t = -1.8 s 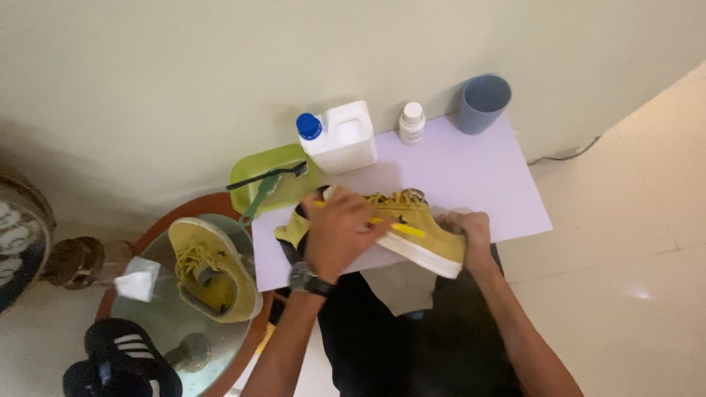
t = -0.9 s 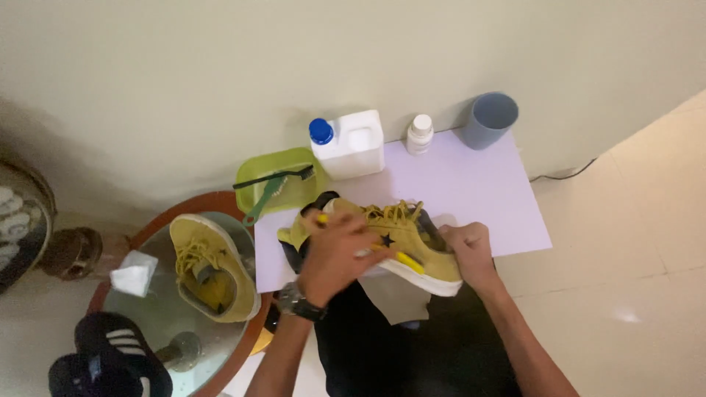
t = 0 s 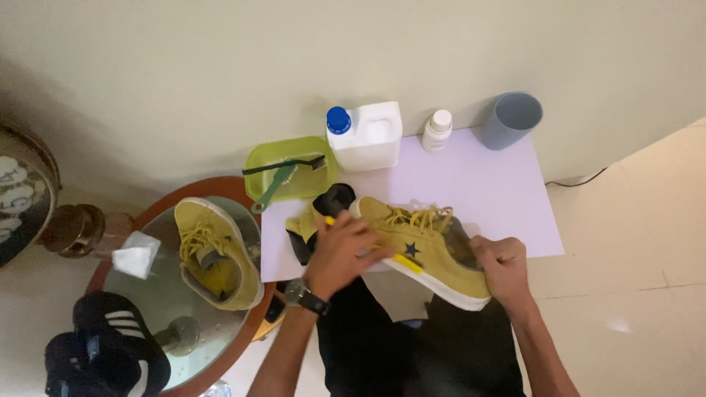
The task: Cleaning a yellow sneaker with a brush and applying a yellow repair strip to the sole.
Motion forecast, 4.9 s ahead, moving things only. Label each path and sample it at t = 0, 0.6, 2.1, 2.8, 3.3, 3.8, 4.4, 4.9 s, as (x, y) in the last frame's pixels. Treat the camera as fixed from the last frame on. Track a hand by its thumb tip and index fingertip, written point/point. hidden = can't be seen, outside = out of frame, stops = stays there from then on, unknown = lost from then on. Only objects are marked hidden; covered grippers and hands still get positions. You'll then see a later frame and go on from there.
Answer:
yellow sneaker with black star: (422, 251) (424, 253) (427, 248) (426, 244) (424, 241) (425, 240) (425, 235) (424, 233)
yellow toothbrush: (374, 245) (332, 223) (364, 233) (367, 236) (387, 249) (395, 254) (434, 268) (434, 272)
left hand: (394, 252)/(378, 250) (358, 228)/(343, 231) (377, 233)/(367, 238) (375, 240)/(372, 236) (399, 248)/(391, 250) (395, 248)/(391, 246) (444, 267)/(431, 266) (441, 272)/(420, 270)
right hand: (472, 237)/(490, 278) (472, 237)/(491, 275) (474, 234)/(489, 268) (474, 233)/(488, 265) (472, 230)/(484, 264) (469, 230)/(481, 262) (471, 224)/(482, 258) (469, 222)/(480, 256)

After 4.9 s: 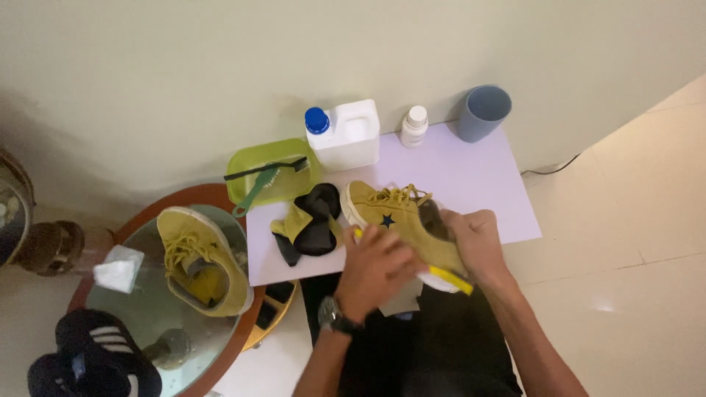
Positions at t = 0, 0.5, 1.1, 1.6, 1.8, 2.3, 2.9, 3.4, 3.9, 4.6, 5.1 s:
yellow sneaker with black star: (403, 226) (406, 225) (407, 224) (405, 228) (405, 226) (404, 227) (412, 237) (412, 234) (409, 240) stops
yellow toothbrush: (414, 262) (414, 258) (412, 254) (356, 222) (412, 259) (347, 223) (364, 238) (344, 211) (345, 221) (360, 236) (338, 213)
left hand: (419, 262)/(400, 262) (439, 272)/(395, 266) (459, 262)/(396, 266) (382, 219)/(366, 231) (440, 257)/(414, 265) (365, 216)/(347, 236) (384, 234)/(371, 246) (361, 207)/(348, 230) (358, 210)/(348, 232) (378, 227)/(368, 243) (353, 204)/(349, 222)

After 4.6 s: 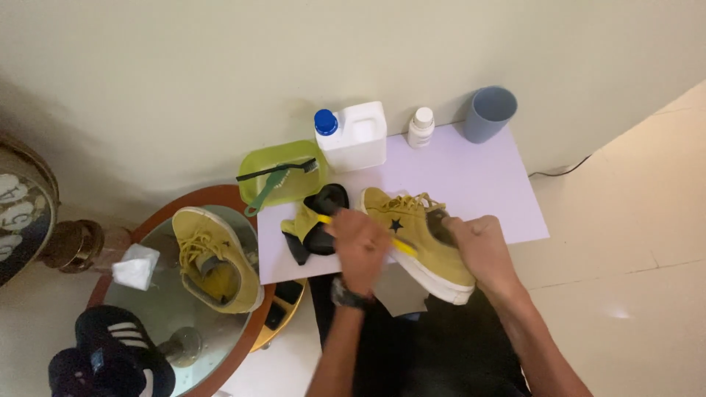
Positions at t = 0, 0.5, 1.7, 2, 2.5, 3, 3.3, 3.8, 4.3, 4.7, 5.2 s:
yellow toothbrush: (367, 235) (346, 213) (367, 269) (383, 256) (394, 260) (394, 252) (359, 233) (354, 232) (348, 232) (354, 228) (336, 215)
left hand: (385, 227)/(375, 242) (361, 204)/(356, 222) (386, 258)/(391, 232) (418, 259)/(401, 263) (437, 272)/(405, 266) (432, 258)/(399, 257) (400, 242)/(373, 247) (400, 244)/(371, 247) (391, 236)/(366, 243) (393, 233)/(370, 238) (377, 221)/(357, 229)
right hand: (444, 221)/(456, 252) (441, 223)/(452, 252) (457, 220)/(478, 248) (454, 222)/(461, 251) (455, 220)/(464, 249) (452, 218)/(461, 250) (450, 223)/(461, 255) (451, 223)/(459, 255) (455, 224)/(465, 255) (451, 229)/(467, 262) (460, 229)/(472, 258)

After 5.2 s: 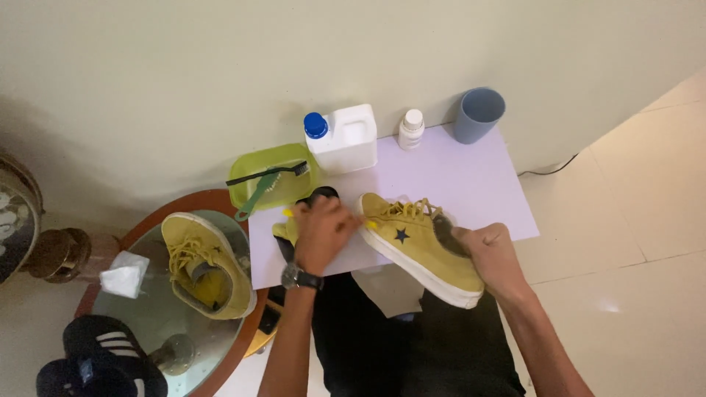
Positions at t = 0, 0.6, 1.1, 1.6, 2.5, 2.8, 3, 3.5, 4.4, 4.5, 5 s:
yellow sneaker with black star: (418, 246) (416, 249) (415, 243) (417, 242) (422, 242) (421, 243) (420, 244) (417, 245) (411, 235) (412, 236) (407, 226)
yellow toothbrush: (330, 218) (348, 226) (345, 228) (326, 221) (360, 231) (356, 238) (325, 218) (341, 223) (358, 247) (360, 244) (365, 237)
left hand: (371, 224)/(351, 233) (383, 229)/(358, 237) (381, 240)/(356, 244) (370, 225)/(350, 233) (396, 241)/(373, 243) (386, 242)/(371, 242) (359, 226)/(353, 227) (373, 225)/(359, 233) (373, 242)/(369, 247) (374, 237)/(370, 244) (382, 238)/(377, 240)
right hand: (454, 231)/(467, 259) (450, 232)/(467, 264) (450, 237)/(466, 261) (450, 242)/(472, 264) (457, 240)/(479, 266) (458, 238)/(477, 266) (455, 243)/(474, 268) (449, 250)/(474, 277) (417, 240)/(423, 255) (415, 233)/(413, 249) (402, 234)/(391, 220)

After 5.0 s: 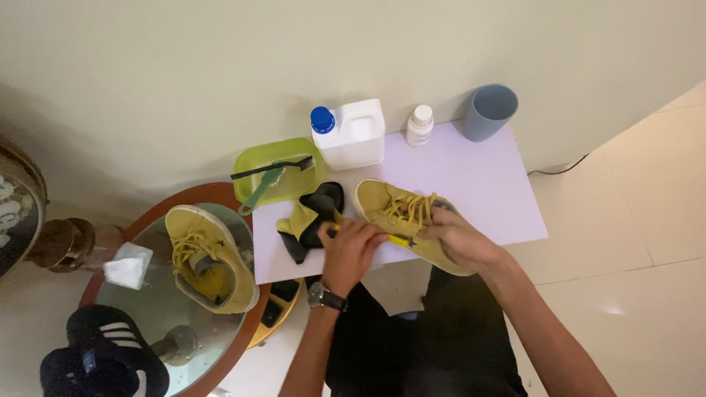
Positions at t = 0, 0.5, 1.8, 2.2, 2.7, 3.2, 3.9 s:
yellow toothbrush: (370, 234) (346, 219) (351, 224) (348, 232) (391, 240) (400, 243) (352, 235)
left hand: (386, 235)/(381, 238) (364, 230)/(369, 228) (369, 227)/(367, 235) (368, 233)/(369, 238) (399, 244)/(402, 248) (411, 246)/(414, 248) (362, 240)/(369, 236)
right hand: (407, 232)/(396, 217) (414, 226)/(408, 213) (411, 235)/(396, 221) (412, 232)/(398, 218) (414, 226)/(404, 217) (420, 228)/(412, 220) (418, 229)/(401, 220)

